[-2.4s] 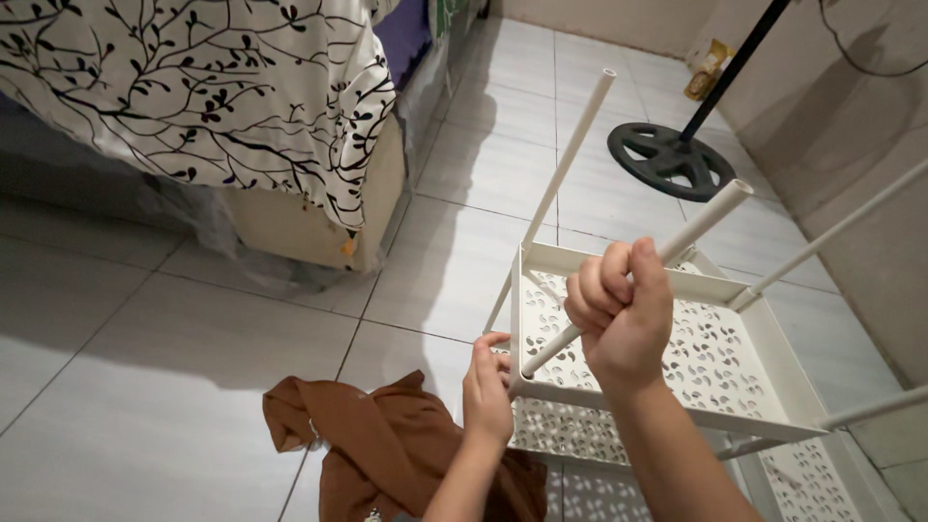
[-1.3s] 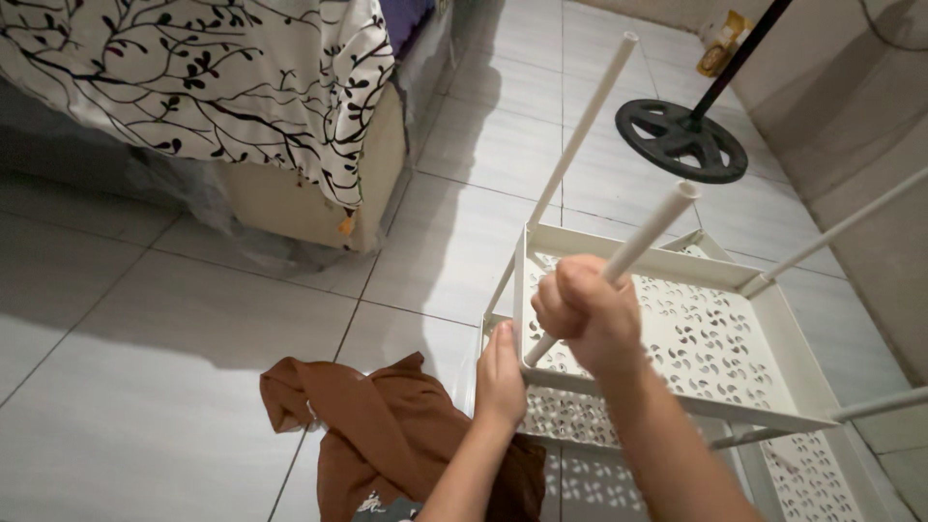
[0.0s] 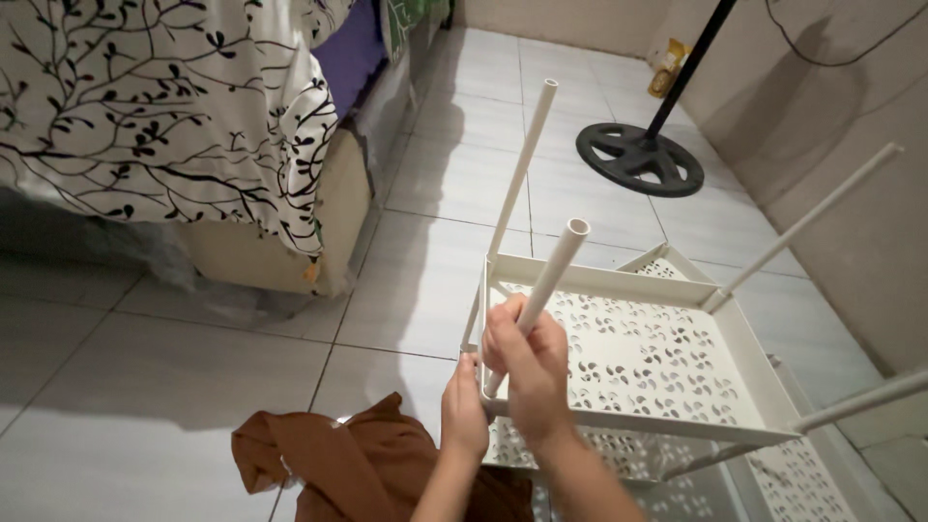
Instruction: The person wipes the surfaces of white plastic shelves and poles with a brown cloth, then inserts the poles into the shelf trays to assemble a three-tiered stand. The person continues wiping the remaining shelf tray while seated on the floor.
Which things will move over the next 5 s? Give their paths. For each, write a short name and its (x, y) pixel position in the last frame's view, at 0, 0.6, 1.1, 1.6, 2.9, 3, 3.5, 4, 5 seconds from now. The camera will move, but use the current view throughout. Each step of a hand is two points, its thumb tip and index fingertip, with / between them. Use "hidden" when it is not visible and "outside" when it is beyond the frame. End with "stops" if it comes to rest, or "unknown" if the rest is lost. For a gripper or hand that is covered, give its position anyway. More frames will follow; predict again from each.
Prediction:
white two-tier shelf stand: (631, 355) (638, 365) (652, 371) (647, 370) (654, 388) (623, 371) (571, 277) stops
white plastic pole: (534, 309) (567, 317) (537, 305) (517, 312) (483, 184) stops
brown cloth: (362, 467) (362, 467) (362, 467) (362, 467) (468, 507) (468, 514) (478, 457) (458, 469) (479, 499)
white perforated shelf tray: (795, 467) (795, 467) (795, 467) (795, 467) (795, 467) (795, 467) (795, 467) (811, 482) (638, 484)
left hand: (460, 360)/(495, 363) (464, 360)/(496, 359) (470, 371)/(494, 362) (456, 364)/(482, 366) (441, 422)/(425, 400) (452, 431)/(437, 399) (443, 385)/(426, 370) (413, 384)/(399, 386) (415, 394)/(388, 391)
right hand: (503, 319)/(510, 348) (512, 327)/(527, 372) (554, 274)/(541, 299) (582, 251)/(538, 305) (678, 439)/(690, 428) (652, 420)/(664, 410) (668, 416)/(700, 388) outside (760, 466)/(738, 495)

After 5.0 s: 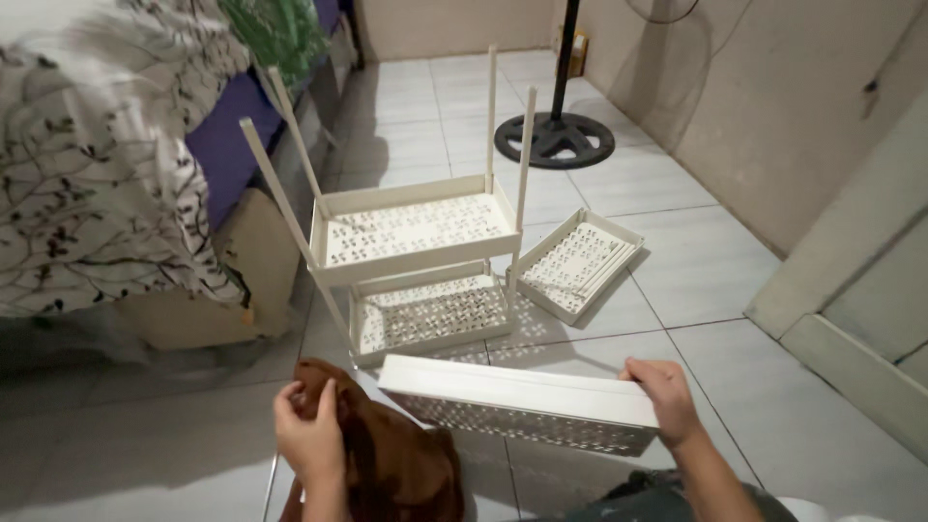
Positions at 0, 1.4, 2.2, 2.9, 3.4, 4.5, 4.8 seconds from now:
brown cloth: (377, 452) (374, 459) (393, 465) (407, 468) (382, 463) (370, 469) (365, 470)
white perforated shelf tray: (519, 403) (513, 408) (494, 400) (486, 413) (493, 413) (507, 420) (504, 418)
left hand: (325, 386)/(303, 390) (506, 414)/(498, 386) (533, 430)/(538, 402) (563, 442)/(567, 417) (433, 388)/(424, 365) (505, 412)/(490, 381) (492, 405)/(481, 377)
right hand: (634, 360)/(625, 391) (605, 378)/(601, 404) (576, 393)/(578, 415) (566, 400)/(573, 427) (562, 401)/(570, 429) (594, 373)/(597, 397) (592, 374)/(594, 398)

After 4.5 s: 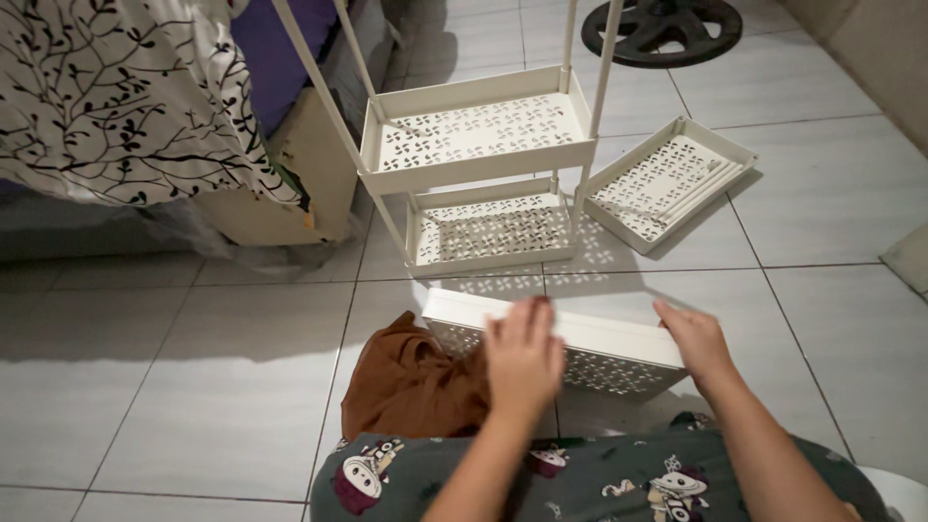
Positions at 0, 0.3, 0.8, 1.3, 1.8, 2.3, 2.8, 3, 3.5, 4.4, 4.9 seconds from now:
left hand: (557, 338)/(544, 306) (543, 330)/(533, 302) (438, 295)/(426, 285) (426, 296)/(427, 295) (438, 297)/(425, 298) (443, 297)/(425, 300) (445, 297)/(429, 297) (427, 295)/(429, 305) (432, 296)/(425, 303) (434, 298)/(426, 306) (448, 297)/(427, 307)

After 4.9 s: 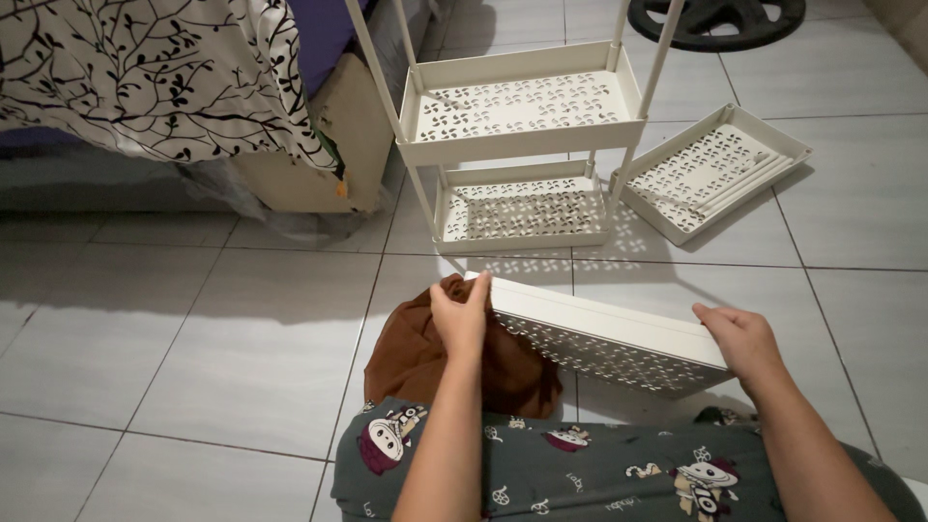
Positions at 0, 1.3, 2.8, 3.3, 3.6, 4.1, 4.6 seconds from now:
brown cloth: (442, 357) (442, 356) (439, 360) (442, 358) (450, 358) (473, 361) (466, 361)
white perforated shelf tray: (596, 334) (597, 334) (594, 331) (588, 328) (586, 326) (577, 317) (577, 321)
left hand: (479, 274)/(457, 283) (480, 275)/(458, 283) (497, 281)/(478, 262) (603, 319)/(586, 287) (537, 290)/(524, 265) (686, 347)/(678, 311) (605, 310)/(592, 289)
right hand: (699, 309)/(695, 328) (700, 309)/(695, 328) (705, 301)/(701, 328) (711, 292)/(699, 329) (721, 288)/(696, 328) (726, 285)/(692, 329) (733, 284)/(691, 327)

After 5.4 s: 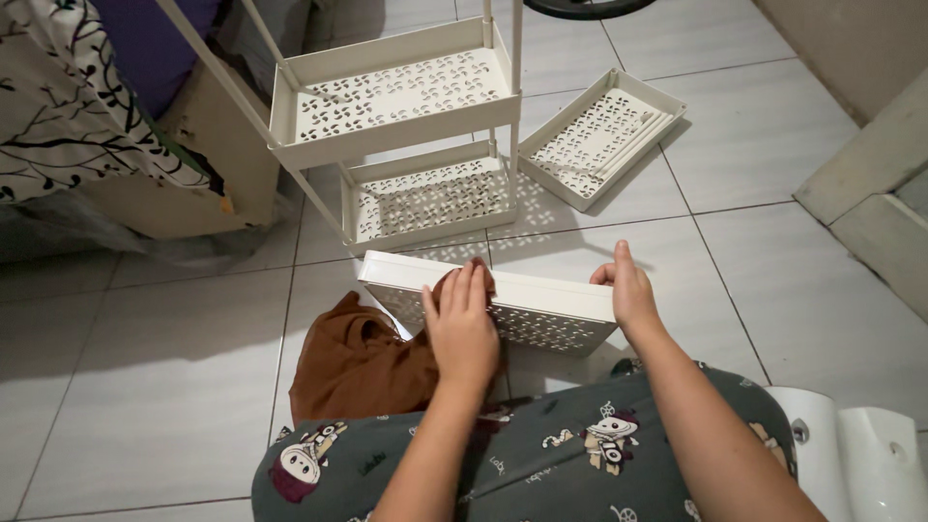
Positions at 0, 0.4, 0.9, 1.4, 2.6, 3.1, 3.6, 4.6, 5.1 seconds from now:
brown cloth: (373, 365) (398, 361) (370, 366) (392, 365) (388, 370) (362, 371) (371, 370) (392, 359) (388, 363)
white perforated shelf tray: (489, 304) (479, 296) (484, 301) (479, 292) (477, 289) (490, 296) (476, 298) (481, 296) (466, 292)
left hand: (477, 309)/(475, 268) (591, 340)/(597, 291) (466, 303)/(466, 266) (577, 333)/(575, 288) (577, 334)/(578, 291) (430, 288)/(423, 252) (514, 321)/(514, 282) (338, 294)/(350, 283) (339, 260)/(375, 240)
right hand: (626, 244)/(595, 290) (623, 244)/(594, 287) (623, 244)/(595, 287) (589, 263)/(584, 278) (597, 265)/(590, 281) (587, 271)/(585, 287) (557, 289)/(567, 298) (582, 281)/(581, 302) (577, 278)/(585, 305)

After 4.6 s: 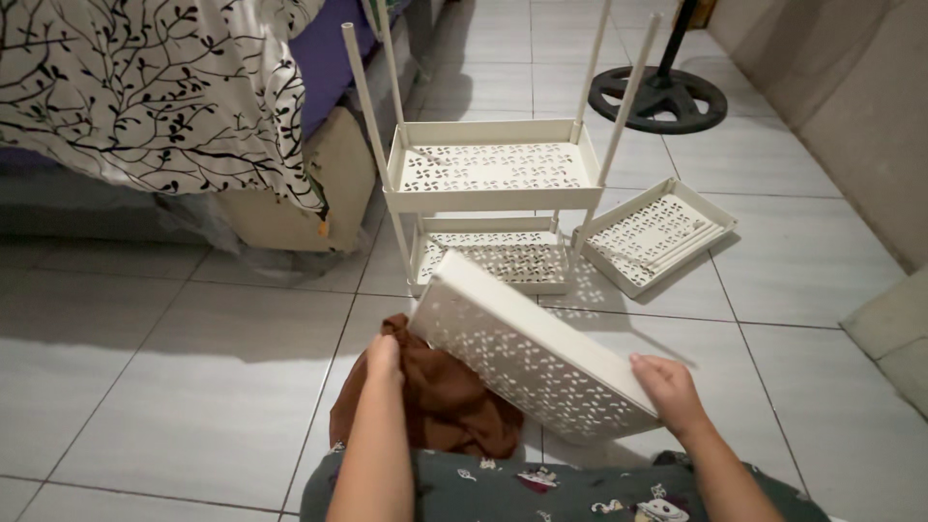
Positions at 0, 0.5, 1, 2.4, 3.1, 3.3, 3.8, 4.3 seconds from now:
brown cloth: (428, 400) (436, 400) (422, 394) (463, 378) (491, 374) (496, 373) (512, 366) (519, 362)
white perforated shelf tray: (534, 355) (522, 348) (528, 337) (602, 349) (610, 346) stops
left hand: (393, 326)/(405, 319) (414, 294)/(447, 283) (422, 297)/(449, 282) (472, 300)/(467, 282) (616, 333)/(620, 308) (618, 335)/(616, 301) (621, 331)/(616, 296) (655, 349)/(649, 313)
right hand: (636, 360)/(630, 380) (630, 357)/(632, 385) (638, 348)/(633, 379) (717, 356)/(683, 375) stops

